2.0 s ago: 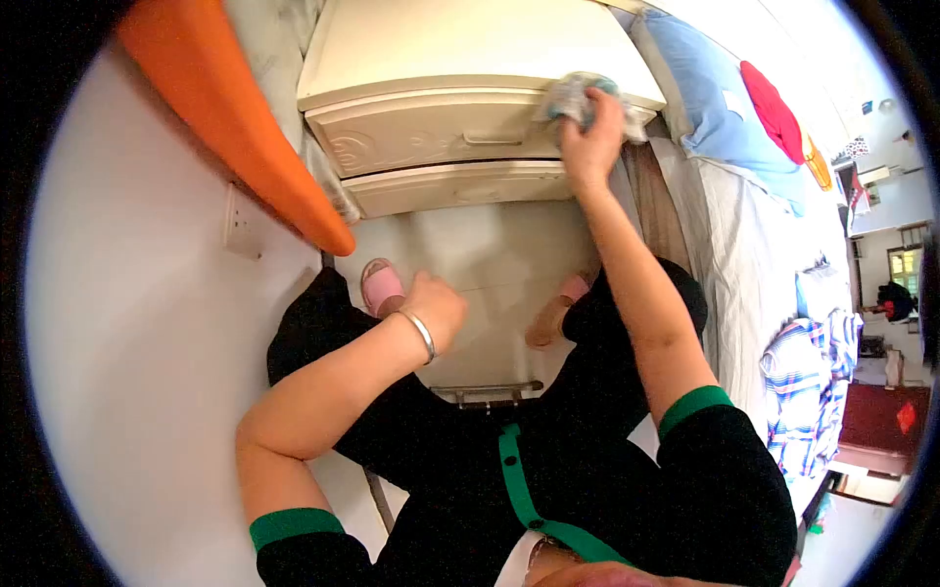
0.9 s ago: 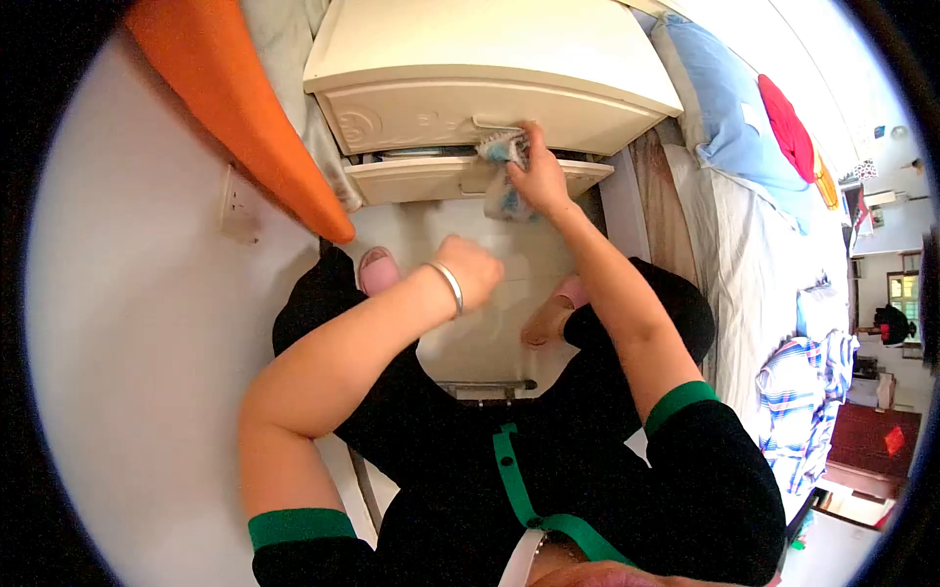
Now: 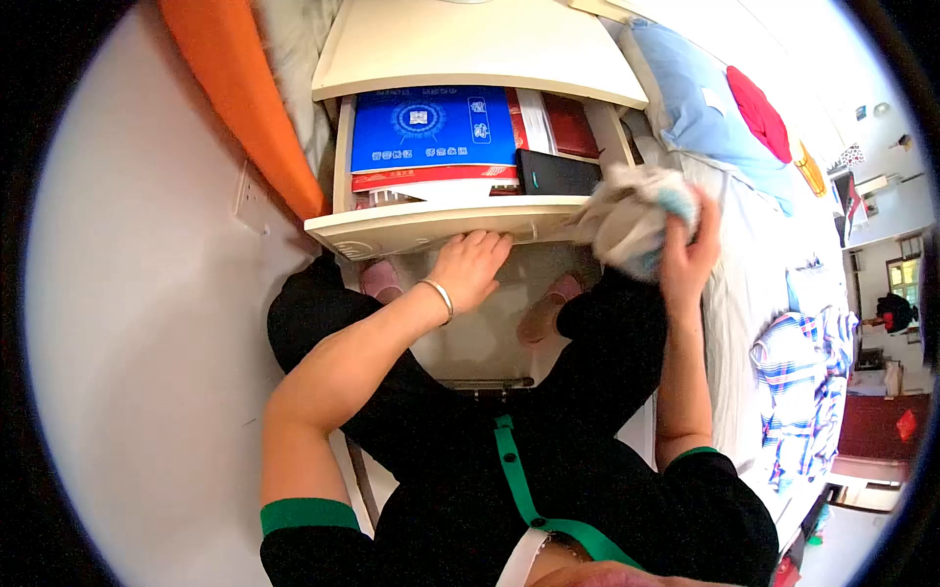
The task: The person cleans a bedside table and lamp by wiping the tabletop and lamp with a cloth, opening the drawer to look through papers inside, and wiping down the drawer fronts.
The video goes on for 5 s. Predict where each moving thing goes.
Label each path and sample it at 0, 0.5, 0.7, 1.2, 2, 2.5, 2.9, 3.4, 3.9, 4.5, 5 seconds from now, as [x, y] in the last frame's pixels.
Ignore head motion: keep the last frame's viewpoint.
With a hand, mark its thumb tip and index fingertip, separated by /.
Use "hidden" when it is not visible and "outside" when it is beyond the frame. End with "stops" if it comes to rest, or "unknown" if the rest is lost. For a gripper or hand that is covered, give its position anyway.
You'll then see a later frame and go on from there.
white and blue cleaning cloth: [634, 217] [567, 178] [490, 182] [307, 195] [585, 170] [597, 202] [587, 198] [544, 221] [647, 211] [623, 216] [584, 190]
cream drawer with metal handle: [477, 222] [471, 223] [465, 224] [484, 218] [494, 215] [528, 210] [518, 215] [512, 210] [524, 211] [513, 209] [512, 212]
left hand: [493, 282]/[507, 239] [492, 290]/[508, 239] [498, 285]/[505, 241] [501, 277]/[510, 235] [492, 278]/[512, 229] [501, 246]/[514, 222] [475, 205]/[468, 190] [475, 203]/[467, 192] [477, 203]/[468, 192] [476, 198]/[465, 188] [436, 157]/[438, 122]
right hand: [668, 216]/[680, 186] [588, 204]/[588, 171] [513, 221]/[496, 178] [319, 238]/[293, 226] [602, 208]/[594, 182] [589, 225]/[626, 194] [604, 230]/[605, 203] [554, 264]/[561, 240] [646, 249]/[666, 212] [625, 237]/[642, 207] [605, 189]/[602, 157]

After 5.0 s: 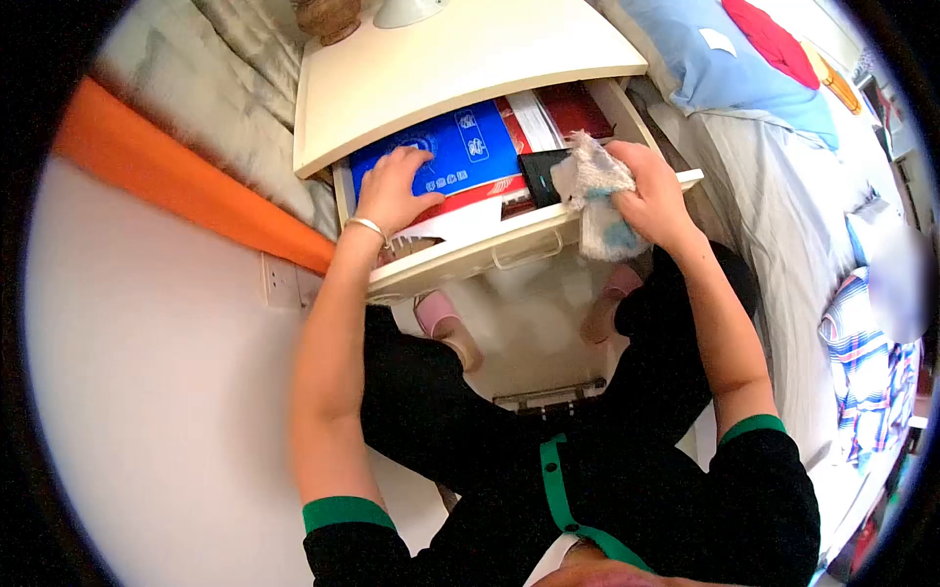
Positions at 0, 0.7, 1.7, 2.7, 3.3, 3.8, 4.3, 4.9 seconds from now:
left hand: [436, 196]/[427, 159] [427, 186]/[420, 181] [410, 182]/[399, 183] [406, 182]/[401, 186] [436, 189]/[448, 166] [439, 197]/[441, 169] [428, 185]/[422, 178] [423, 180]/[420, 174]

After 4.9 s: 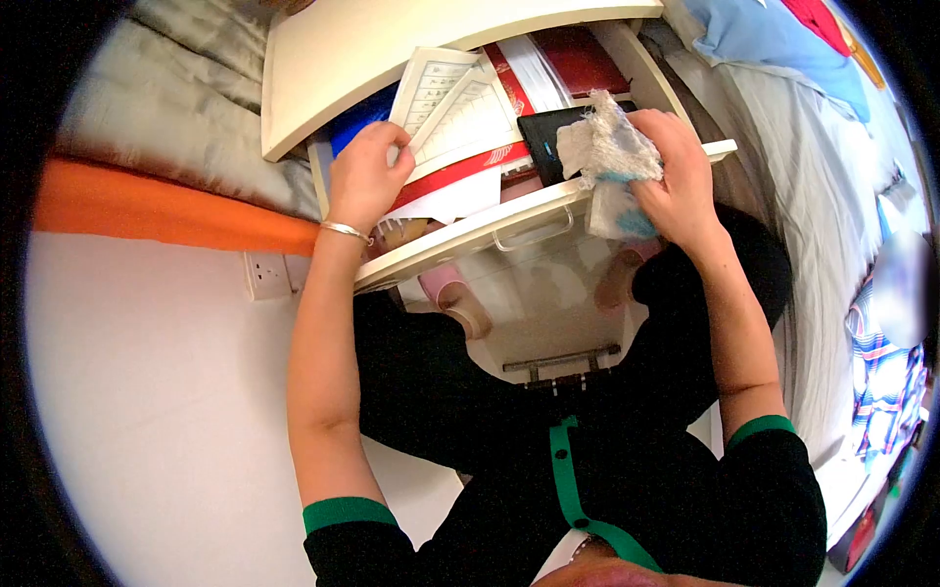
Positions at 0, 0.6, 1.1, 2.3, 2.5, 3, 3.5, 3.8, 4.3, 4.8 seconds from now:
white and blue cleaning cloth: [611, 161] [615, 162] [612, 163] [611, 162] [613, 160] [653, 227] [617, 193] [677, 182] [540, 235] [387, 267]
cream drawer with metal handle: [529, 214] [529, 214] [529, 214] [529, 214] [529, 214] [529, 214] [534, 210] [528, 210] [507, 228] [522, 229]
blue booklet: [441, 109] [424, 129] [424, 129] [421, 92] [423, 96] [423, 121] stops
left hand: [405, 150]/[401, 143] [361, 139]/[365, 134] [357, 136]/[356, 127] [399, 127]/[383, 124] [416, 144]/[401, 129] [506, 195]/[509, 167] [529, 208]/[515, 203] [522, 200]/[508, 204] [524, 193]/[509, 205] [549, 209]/[516, 198]
right hand: [644, 166]/[631, 124] [637, 163]/[629, 121] [636, 163]/[630, 120] [636, 167]/[630, 125] [638, 167]/[630, 124] [681, 238]/[684, 201] [643, 237]/[635, 194] [692, 220]/[692, 180] [572, 265]/[544, 227] [440, 306]/[411, 285]

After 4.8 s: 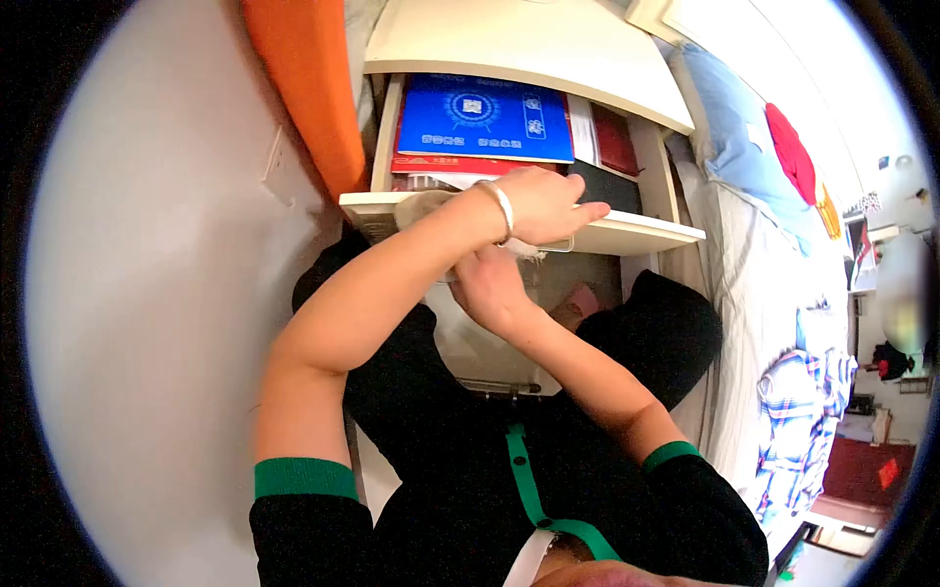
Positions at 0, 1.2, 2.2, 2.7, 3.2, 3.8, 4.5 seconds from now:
white and blue cleaning cloth: [426, 210] [604, 214] [620, 212] [503, 204] [678, 219] [587, 98] [545, 94]
cream drawer with metal handle: [536, 235] [523, 225] [523, 228] [556, 230] [533, 229] stops
left hand: [598, 214]/[562, 202] [390, 131]/[373, 158] [372, 111]/[352, 169] [396, 137]/[373, 167] [417, 154]/[404, 150] [496, 239]/[500, 202] [500, 233]/[496, 207]
right hand: [454, 266]/[441, 234] [604, 255]/[598, 204] [648, 248]/[640, 196] [514, 245]/[492, 196] [706, 243]/[702, 208] [597, 119]/[618, 86] [564, 109]/[552, 93]

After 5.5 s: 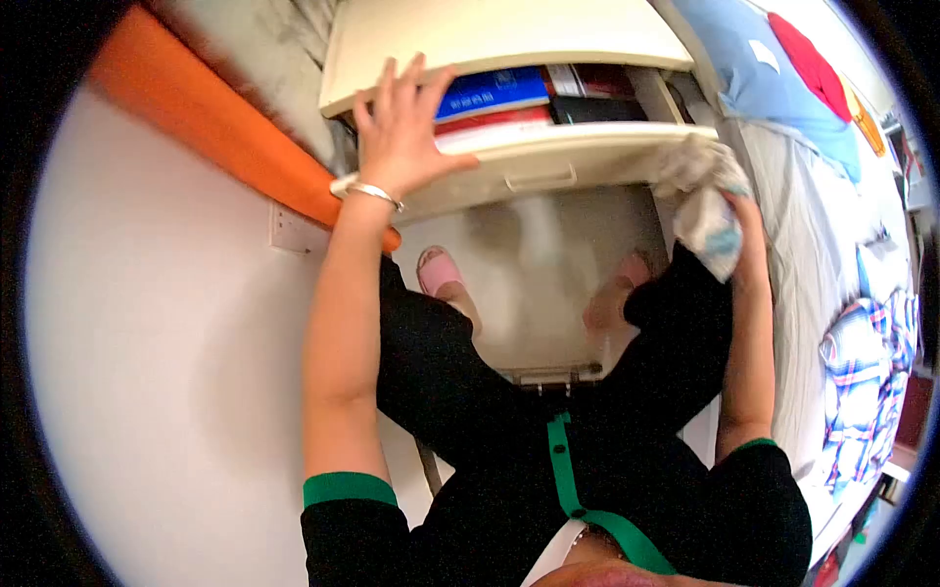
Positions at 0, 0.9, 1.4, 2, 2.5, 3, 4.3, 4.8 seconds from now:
white and blue cleaning cloth: [703, 198] [598, 138] [631, 132] [547, 160] [517, 167] [446, 90] [490, 186] [539, 140]
cream drawer with metal handle: [533, 164] [524, 118] [514, 105] stops
second cream drawer with handle: hidden [519, 168] [522, 163] [505, 165] [496, 162] [512, 157] stops
orange and grey curtain: [228, 117] [228, 117] [228, 117] [228, 117] [228, 117] [257, 184] [286, 173] [281, 172]
left hand: [467, 158]/[453, 68] [453, 102]/[439, 51] [415, 93]/[395, 46] [380, 124]/[373, 76] [346, 133]/[351, 90] [326, 179]/[330, 157] [357, 156]/[353, 146] [332, 113]/[338, 112]
right hand: [728, 186]/[715, 172] [615, 110]/[624, 104] [644, 113]/[663, 118] [543, 183]/[546, 164] [531, 160]/[532, 146] [450, 124]/[442, 104] [506, 197]/[489, 192] [545, 149]/[560, 138]

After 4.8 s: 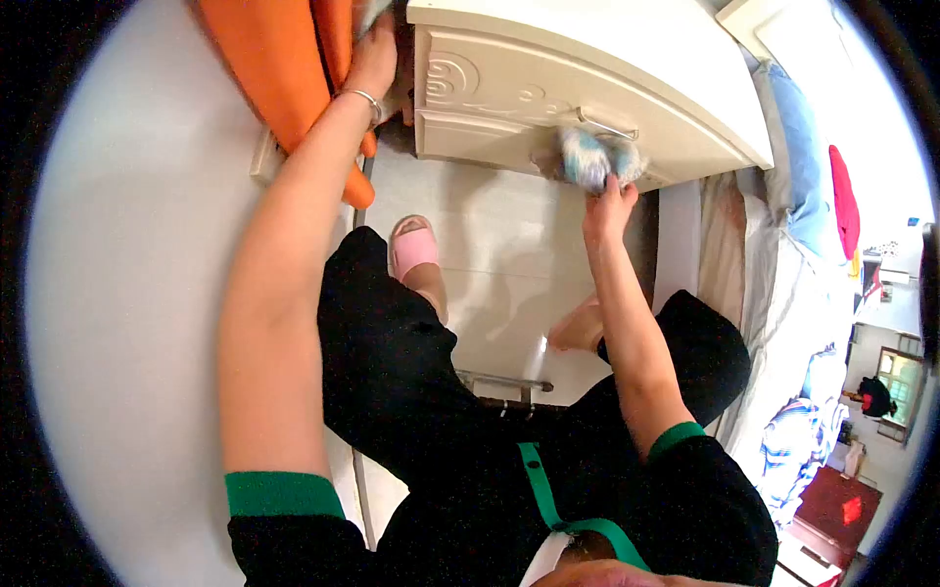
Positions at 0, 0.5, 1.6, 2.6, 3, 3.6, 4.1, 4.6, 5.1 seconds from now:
white and blue cleaning cloth: [595, 157] [408, 134] [689, 158] [689, 172] [703, 172] [672, 193] [652, 171] [695, 180] [695, 174]
orange and grey curtain: [294, 70] outside stops
left hand: [392, 23]/[391, 26] outside outside outside outside outside outside stops
right hand: [601, 170]/[614, 164] [419, 126]/[429, 118] [673, 150]/[693, 153] [658, 133]/[669, 129] [729, 171]/[738, 172] [656, 172]/[667, 173] [666, 164]/[675, 167] [712, 176]/[724, 180] [714, 174]/[726, 178]

